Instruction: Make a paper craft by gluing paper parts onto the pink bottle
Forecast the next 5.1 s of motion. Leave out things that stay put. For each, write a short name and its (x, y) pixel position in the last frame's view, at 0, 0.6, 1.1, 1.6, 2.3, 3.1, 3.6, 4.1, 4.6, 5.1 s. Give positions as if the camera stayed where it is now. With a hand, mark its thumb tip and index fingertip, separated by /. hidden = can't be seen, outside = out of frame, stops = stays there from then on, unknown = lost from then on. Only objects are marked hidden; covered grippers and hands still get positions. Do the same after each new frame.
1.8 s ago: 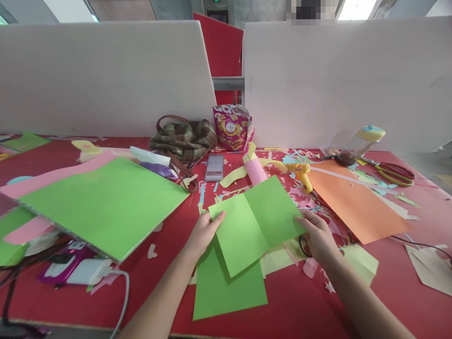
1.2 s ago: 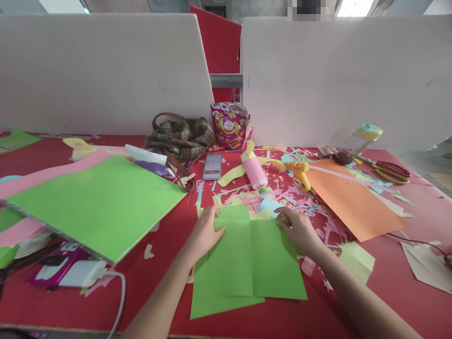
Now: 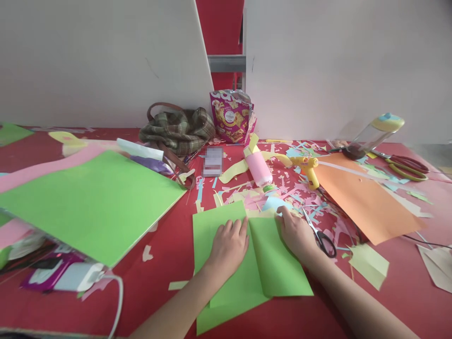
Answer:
small green paper piece: (280, 256) (280, 251) (279, 250) (280, 250) (270, 232) (273, 234) (275, 234) (277, 235) (286, 229) (272, 240)
green paper half-sheet: (237, 278) (239, 278) (237, 270) (236, 262) (237, 295) (241, 298) stops
right hand: (280, 217)/(278, 215) (283, 219)/(280, 209) (284, 220)/(278, 211) (286, 221)/(279, 212) (286, 219)/(281, 210) (290, 227)/(285, 215) (294, 233)/(291, 217) (300, 241)/(290, 227) (311, 232)/(302, 222) (293, 236)/(282, 224)

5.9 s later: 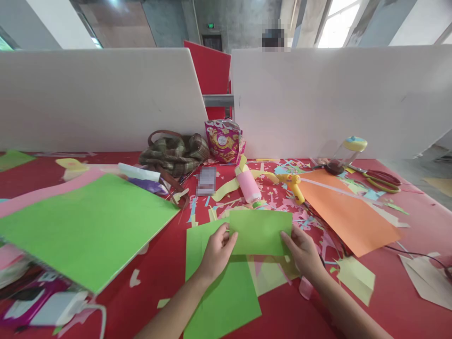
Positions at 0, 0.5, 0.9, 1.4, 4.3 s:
small green paper piece: (260, 233) (245, 236) (244, 236) (245, 241) (180, 199)
pink bottle with yellow paper parts: (248, 186) (248, 186) (243, 182) (240, 194) (197, 211)
left hand: (238, 232)/(236, 230) (223, 227)/(226, 221) (222, 228)/(224, 224) (223, 229)/(226, 224) (192, 211)/(195, 200)
right hand: (283, 233)/(283, 240) (279, 204)/(279, 200) (241, 199)/(246, 182) (242, 209)/(248, 195) (272, 199)/(272, 205)

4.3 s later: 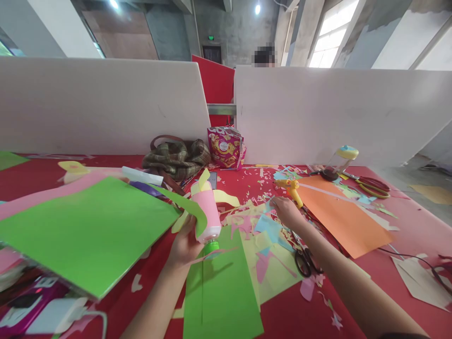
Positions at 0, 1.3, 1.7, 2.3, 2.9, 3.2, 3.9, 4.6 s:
small green paper piece: (185, 202) (262, 180) (252, 198) (236, 211) (230, 207) (211, 194) (213, 194) (234, 206)
pink bottle with yellow paper parts: (206, 213) (239, 188) (248, 183) (248, 183) (248, 183) (246, 186) (251, 182) (248, 179)
yellow hot glue gun: (292, 190) (292, 190) (292, 190) (293, 190) (291, 178) stops
light blue paper offcuts: (272, 209) (338, 212) (339, 216) stops
left hand: (197, 215)/(199, 204) (249, 189)/(246, 188) (239, 203)/(239, 201) (222, 218)/(220, 215) (217, 216)/(215, 212) (212, 213)/(209, 214) (211, 213)/(209, 214) (219, 214)/(217, 211)
right hand: (273, 203)/(272, 209) (325, 220)/(347, 218) (292, 224)/(289, 220) (294, 199)/(297, 196) (286, 188)/(291, 188) (255, 192)/(261, 188) (255, 192)/(258, 182) (256, 190)/(258, 184)

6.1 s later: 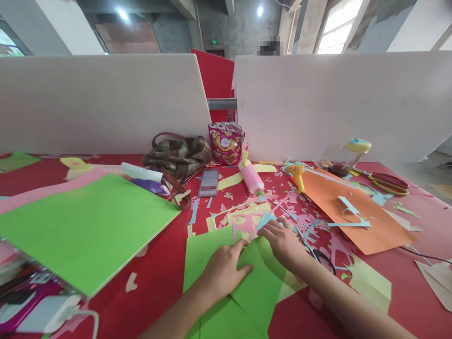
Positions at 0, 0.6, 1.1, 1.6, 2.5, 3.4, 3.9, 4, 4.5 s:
small green paper piece: (258, 285) (268, 277) (266, 275) (269, 274) (269, 274) (267, 275) (266, 276) (266, 276) (263, 279)
left hand: (252, 265)/(251, 247) (266, 276)/(271, 252) (264, 257)/(266, 254) (261, 257)/(268, 248) (261, 258)/(267, 251) (260, 258)/(266, 253) (259, 257)/(266, 251) (259, 257)/(266, 251) (256, 229)/(257, 226)
right hand: (265, 234)/(257, 236) (258, 232)/(255, 230) (261, 232)/(252, 222) (262, 234)/(252, 222) (259, 229)/(258, 234) (257, 229)/(256, 230) stops

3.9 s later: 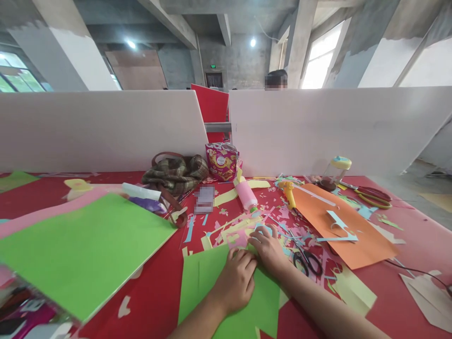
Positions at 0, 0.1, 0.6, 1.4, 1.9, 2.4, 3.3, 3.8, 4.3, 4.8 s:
small green paper piece: (260, 296) (260, 296) (257, 299) (248, 299) stops
left hand: (253, 276)/(259, 269) (253, 276)/(259, 270) (249, 246)/(251, 243) (250, 249)/(250, 256) (249, 248)/(249, 253) (248, 249)/(252, 253) (248, 252)/(250, 257) (246, 251)/(249, 256) (247, 252)/(250, 257) (251, 254)/(251, 257)
right hand: (251, 247)/(249, 245) (252, 247)/(249, 246) (254, 246)/(251, 247) (253, 250)/(252, 254) (255, 252)/(250, 250) (254, 252)/(251, 252) (254, 251)/(252, 256) (253, 251)/(250, 255) (254, 250)/(251, 255) (257, 249)/(254, 257)

